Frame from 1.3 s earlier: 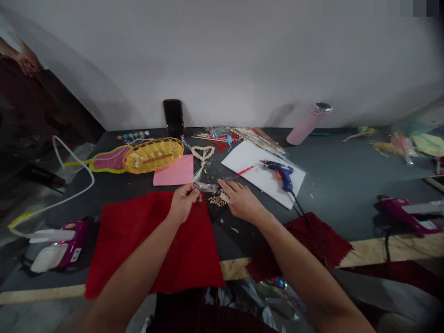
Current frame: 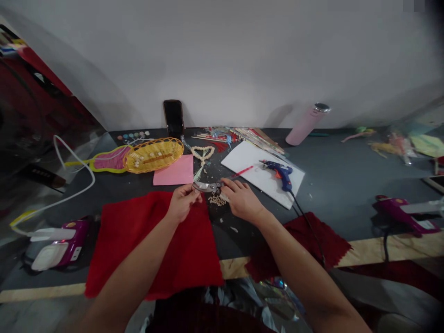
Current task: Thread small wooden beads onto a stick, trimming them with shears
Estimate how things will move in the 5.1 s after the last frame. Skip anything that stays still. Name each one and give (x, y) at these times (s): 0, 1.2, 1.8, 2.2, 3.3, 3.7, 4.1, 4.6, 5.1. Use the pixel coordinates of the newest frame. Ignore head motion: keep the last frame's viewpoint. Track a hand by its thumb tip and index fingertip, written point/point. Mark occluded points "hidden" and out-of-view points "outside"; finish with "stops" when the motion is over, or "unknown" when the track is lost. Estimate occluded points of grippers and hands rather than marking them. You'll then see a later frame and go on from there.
left hand: (200, 191)/(199, 195) (200, 190)/(199, 194) (201, 191)/(198, 195) (193, 184)/(193, 180) (192, 184)/(192, 183) (193, 183)/(191, 182) (196, 186)/(195, 182) (198, 186)/(197, 185) (199, 187)/(199, 188)
right hand: (232, 200)/(221, 190) (230, 200)/(222, 191) (227, 201)/(218, 184) (234, 192)/(223, 176) (235, 192)/(226, 185) (232, 194)/(224, 184) stops

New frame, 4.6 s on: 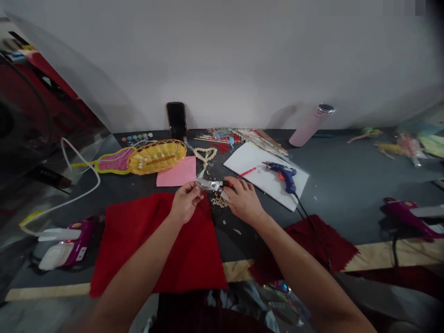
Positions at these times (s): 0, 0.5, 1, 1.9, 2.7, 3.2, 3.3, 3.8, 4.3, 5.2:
left hand: (201, 188)/(200, 187) (202, 189)/(202, 190) (203, 190)/(203, 192) stops
right hand: (228, 199)/(223, 190) (228, 200)/(224, 188) (228, 201)/(222, 182) (233, 200)/(224, 191) (229, 202)/(224, 194) (231, 201)/(224, 193) (232, 201)/(224, 192) (230, 201)/(225, 196) (227, 200)/(226, 196) (225, 201)/(227, 200)

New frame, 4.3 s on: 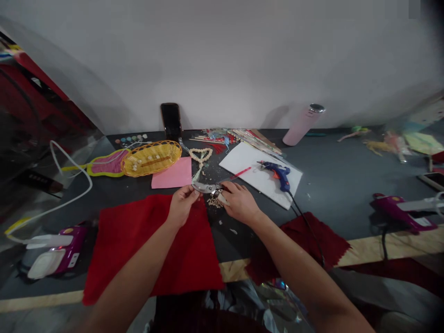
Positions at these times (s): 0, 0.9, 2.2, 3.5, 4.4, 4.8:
metal shears with red and black handles: (218, 189) (217, 191) (219, 190) (219, 187) (238, 178) (240, 181)
thin wooden stick: (194, 189) (193, 190) (194, 189) (194, 189) (202, 190) (211, 198)
left hand: (200, 192)/(200, 192) (199, 192)/(200, 194) (201, 192)/(201, 195) (199, 192)/(198, 195) (204, 194)/(203, 192) (210, 201)/(210, 199)
right hand: (223, 200)/(222, 196) (221, 201)/(223, 199) (228, 201)/(222, 196) (228, 200)/(221, 192) (234, 188)/(238, 181) (220, 196)/(215, 193)

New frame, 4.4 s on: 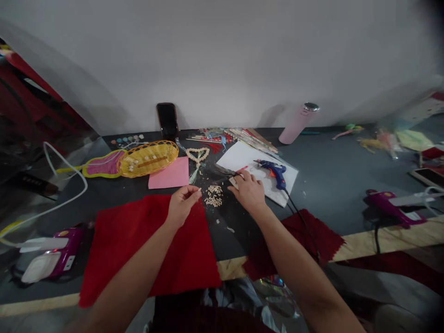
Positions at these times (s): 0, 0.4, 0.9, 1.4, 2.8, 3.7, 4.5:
thin wooden stick: (199, 190) (208, 197) (208, 198) (208, 199) (208, 193) (209, 191) (212, 193)
left hand: (200, 193)/(200, 191) (206, 200)/(207, 198) (207, 200)/(210, 202) (205, 200)/(207, 203) (203, 198)/(208, 194) (204, 198)/(210, 192) (211, 201)/(216, 195)
right hand: (231, 187)/(235, 180) (216, 195)/(212, 192) (214, 199)/(209, 199) (213, 200)/(211, 204) (221, 191)/(218, 192) (235, 180)/(232, 184) (231, 179)/(224, 173)

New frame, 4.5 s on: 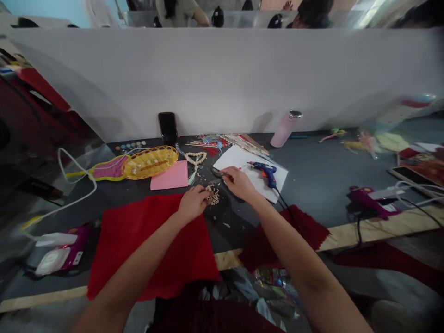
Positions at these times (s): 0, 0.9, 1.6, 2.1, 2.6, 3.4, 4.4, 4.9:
thin wooden stick: (209, 192) (204, 191) (201, 197) (202, 197) (201, 192) (207, 189) (209, 193) (209, 197)
left hand: (209, 200)/(212, 194) (202, 195)/(205, 192) (198, 200)/(203, 200) (198, 200)/(203, 199) (198, 200)/(202, 192) (205, 194)/(206, 194) (208, 195)/(207, 195) (209, 198)/(206, 196)
right hand: (226, 179)/(220, 174) (269, 179)/(276, 178) (276, 181)/(272, 180) (274, 179)/(272, 180) (269, 176)/(267, 170) (226, 186)/(220, 185) (214, 196)/(210, 195) (213, 199)/(211, 201)

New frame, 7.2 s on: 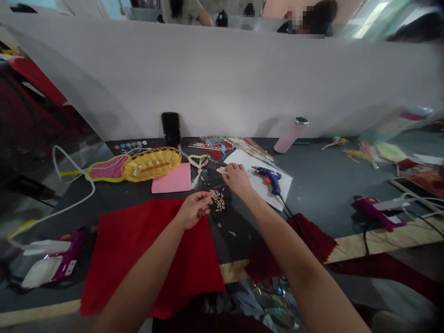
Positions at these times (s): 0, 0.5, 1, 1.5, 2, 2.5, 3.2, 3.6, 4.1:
right hand: (226, 173)/(226, 172) (228, 180)/(226, 177) (224, 189)/(224, 190) (218, 198)/(216, 198) (247, 187)/(243, 182) (271, 184)/(277, 186) (227, 196)/(218, 192) (217, 186)/(208, 180) (214, 171)/(209, 170)

